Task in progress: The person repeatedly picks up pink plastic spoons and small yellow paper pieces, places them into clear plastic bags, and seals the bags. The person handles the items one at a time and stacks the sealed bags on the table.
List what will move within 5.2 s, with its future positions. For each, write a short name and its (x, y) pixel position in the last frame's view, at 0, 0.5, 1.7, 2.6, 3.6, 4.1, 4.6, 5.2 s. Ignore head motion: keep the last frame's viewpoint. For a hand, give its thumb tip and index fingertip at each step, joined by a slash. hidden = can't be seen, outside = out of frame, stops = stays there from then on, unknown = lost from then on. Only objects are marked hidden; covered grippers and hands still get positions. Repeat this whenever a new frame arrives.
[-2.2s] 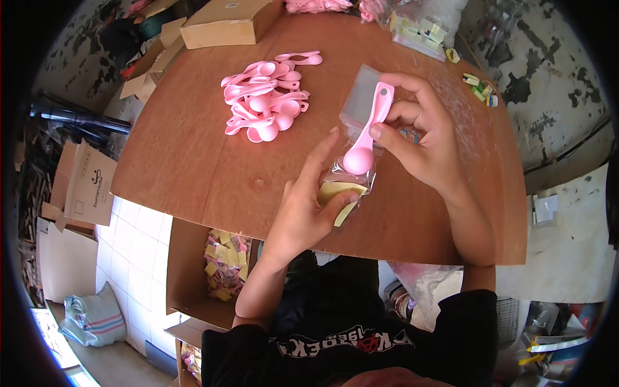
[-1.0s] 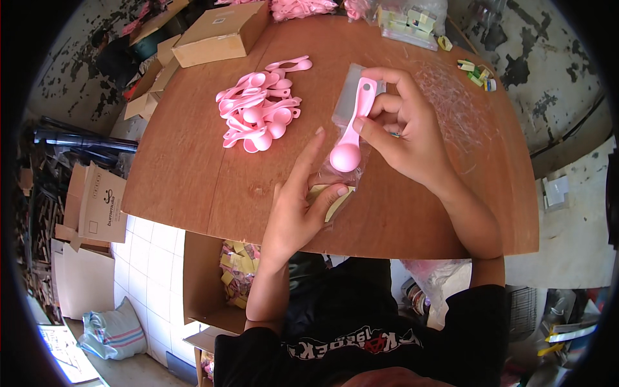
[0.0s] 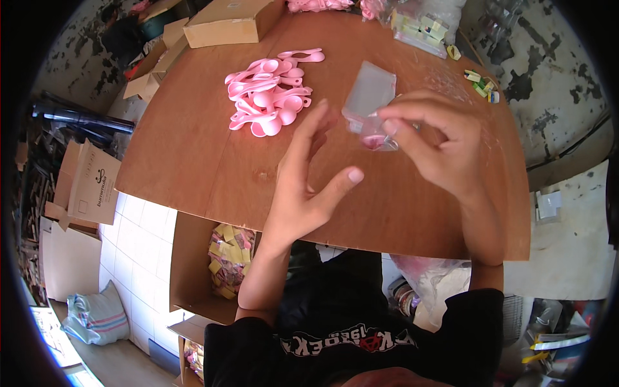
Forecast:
pink plastic spoon: (373, 140) (356, 198) (365, 201) (338, 194) (339, 158) (331, 160) (334, 169) (334, 174)
clear plastic bag: (373, 133) (367, 193) (377, 193) (353, 181) (345, 151) (347, 161) (347, 171) (348, 181)
yellow paper card: (346, 214) (347, 232) (365, 232) (345, 214) (348, 173) (346, 194) (347, 201) (347, 203)
left hand: (362, 176)/(320, 104) (351, 176)/(359, 160) (359, 189)/(367, 165) (322, 169)/(317, 131) (354, 172)/(341, 128) (339, 159)/(342, 140) (324, 157)/(337, 146) (314, 166)/(331, 157)
right hand: (396, 122)/(390, 111) (375, 161)/(369, 149) (391, 171)/(393, 161) (532, 113)/(521, 104) (364, 147)/(363, 143) (367, 155)/(361, 145) (368, 157)/(364, 143) (379, 164)/(366, 160)

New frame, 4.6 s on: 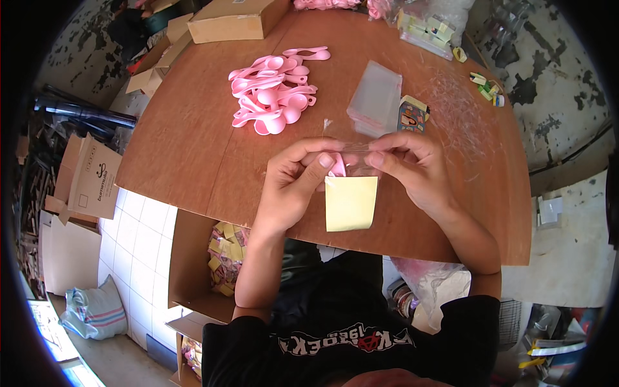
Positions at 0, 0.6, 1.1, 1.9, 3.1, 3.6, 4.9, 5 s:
pink plastic spoon: (338, 169) (337, 174) (307, 254) hidden hidden hidden hidden hidden
clear plastic bag: (351, 171) (352, 182) (326, 260) hidden hidden hidden hidden hidden
yellow paper card: (350, 202) (350, 204) (318, 270) hidden hidden hidden hidden hidden
clear plastic bag: hidden hidden hidden (364, 131) (328, 156) (329, 165) (355, 177) (351, 184)
yellow paper card: hidden hidden hidden (413, 113) (412, 118) (413, 103) (379, 122) (376, 136)
left hand: (328, 157)/(341, 146) (317, 166)/(335, 157) (309, 262)/(319, 244) (313, 244)/(325, 219) (324, 159)/(327, 156) (324, 156)/(329, 155) (346, 176)/(350, 174) (345, 177)/(349, 175)
right hand: (372, 157)/(369, 143) (383, 165)/(370, 161) (371, 174)/(369, 154) (374, 145)/(369, 134) (415, 133)/(415, 128) (433, 103)/(435, 100) (416, 111)/(413, 104) (409, 118)/(406, 112)

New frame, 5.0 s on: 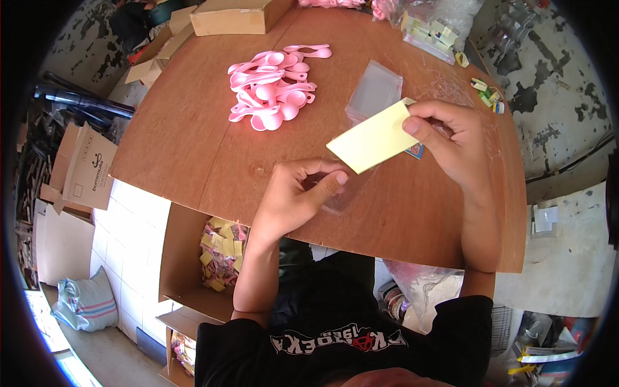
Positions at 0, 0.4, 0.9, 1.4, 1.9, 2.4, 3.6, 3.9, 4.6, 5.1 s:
clear plastic bag: (346, 184) (342, 199) (343, 180) (351, 175) (309, 169) (307, 164) (334, 173) (335, 172) (331, 187) (346, 189)
yellow paper card: (374, 136) (362, 161) (339, 190) (337, 206) (292, 207) (294, 205) (324, 209) (325, 207) (330, 217) (332, 224)
pink plastic spoon: (307, 46) (307, 46) (307, 46) (307, 46) (307, 46) (304, 49) (364, 116) (350, 132) (338, 189) (333, 197)
left hand: (341, 177)/(344, 175) (348, 182)/(350, 179) (349, 183)/(354, 170) (348, 191)/(353, 167) (313, 191)/(311, 167) (312, 190)/(311, 167) (339, 194)/(335, 163) (341, 194)/(337, 164) (339, 198)/(326, 153) (332, 206)/(335, 168)
right hand: (409, 120)/(406, 114) (382, 144)/(381, 139) (363, 177)/(359, 170) (371, 205)/(350, 182) (345, 126)/(328, 125) (311, 51)/(309, 47) (378, 94)/(375, 70) (359, 106)/(361, 83) (341, 155)/(341, 146) (356, 147)/(360, 142)

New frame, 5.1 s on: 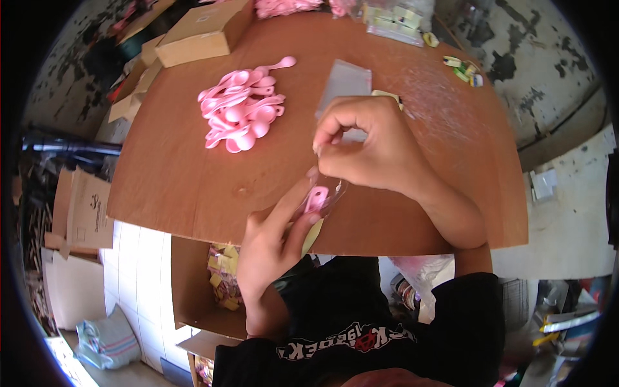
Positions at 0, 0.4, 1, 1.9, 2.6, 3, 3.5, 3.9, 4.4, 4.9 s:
clear plastic bag: (321, 196) (295, 182) (321, 168) (301, 172) (300, 192) (302, 197) (301, 199) (287, 243) hidden hidden
yellow paper card: (311, 234) (296, 225) (321, 192) (306, 190) (302, 212) (300, 210) (301, 212) (286, 254) hidden hidden
pink plastic spoon: (313, 205) (293, 196) (312, 182) (307, 173) (298, 184) (297, 182) (298, 183) (284, 232) hidden hidden
clear plastic bag: hidden hidden hidden hidden hidden hidden hidden hidden (343, 95) (306, 203)
left hand: (314, 215)/(309, 177) (296, 198)/(262, 154) (329, 202)/(291, 147) (311, 183)/(303, 157) (275, 184)/(278, 169) (273, 187)/(280, 177) (271, 194)/(280, 186) (268, 250)/(264, 236) (260, 297)/(262, 269) (303, 202)/(301, 190)
right hand: (322, 154)/(326, 147) (468, 48)/(454, 47) (333, 145)/(333, 135) (319, 163)/(312, 157) (314, 173)/(306, 166) (320, 169)/(309, 170) (326, 176)/(312, 177) (321, 192)/(314, 178) (341, 135)/(345, 108) (328, 185)/(308, 182)

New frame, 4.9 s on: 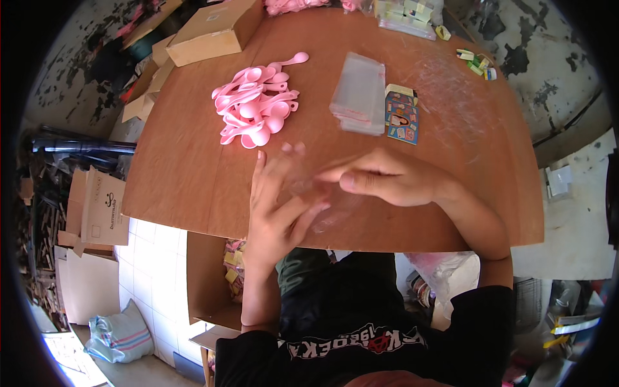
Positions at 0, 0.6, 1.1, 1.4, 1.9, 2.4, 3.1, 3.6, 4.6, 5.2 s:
clear plastic bag: (321, 198) (301, 180) (300, 181) (301, 180) (302, 179) (312, 179) (331, 182) (322, 198) (302, 182) (292, 181)
yellow paper card: (401, 116) (401, 116) (401, 116) (398, 112) (397, 109) (332, 139) (301, 139) (298, 174) (259, 215) (253, 211)
left hand: (318, 197)/(316, 185) (298, 177)/(297, 164) (296, 177)/(299, 169) (295, 177)/(299, 169) (296, 173)/(299, 166) (306, 170)/(312, 166) (322, 179)/(327, 172) (330, 181)/(336, 180) (318, 204)/(302, 170) (307, 202)/(289, 165)
right hand: (343, 180)/(323, 177) (404, 135)/(404, 119) (405, 137)/(406, 116) (405, 136)/(406, 117) (402, 133)/(404, 120) (409, 105)/(408, 102) (383, 106)/(386, 101) (363, 136)/(363, 129) (317, 122)/(312, 112) (293, 62)/(292, 59)

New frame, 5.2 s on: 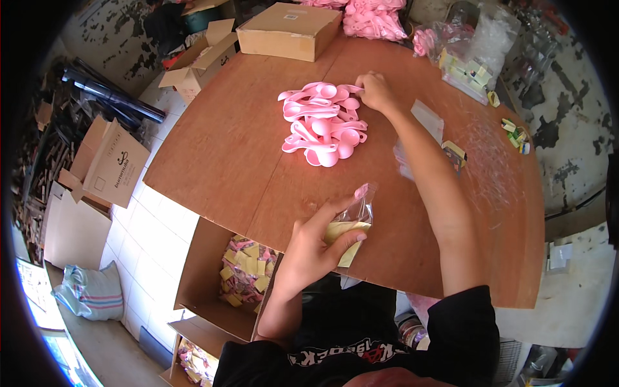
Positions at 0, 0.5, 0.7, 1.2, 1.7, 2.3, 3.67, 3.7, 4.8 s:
clear plastic bag: (355, 212) (360, 194) (385, 205) (381, 210) (422, 202) (402, 233) (410, 216) (413, 216) (394, 209)
yellow paper card: (346, 239) (353, 228) (371, 239) (371, 245) (410, 220) (394, 264) (404, 240) (407, 238) (387, 235)
pink plastic spoon: (357, 90) (430, 141) (427, 164) (400, 205) (425, 207) (395, 249) (416, 221) (415, 219) (400, 208)
left hand: (363, 235)/(357, 197) (370, 217)/(358, 178) (390, 231)/(377, 185) (394, 232)/(381, 187) (406, 244)/(364, 163) (398, 224)/(401, 201) (411, 200)/(415, 193) (412, 202)/(412, 187) (373, 197)/(374, 189)
right hand: (360, 90)/(359, 87) (435, 134)/(461, 96) (432, 164)/(462, 119) (413, 186)/(419, 167) (436, 193)/(436, 182) (412, 214)/(410, 205) (421, 225)/(424, 197) (426, 220)/(429, 197) (413, 205)/(407, 196)

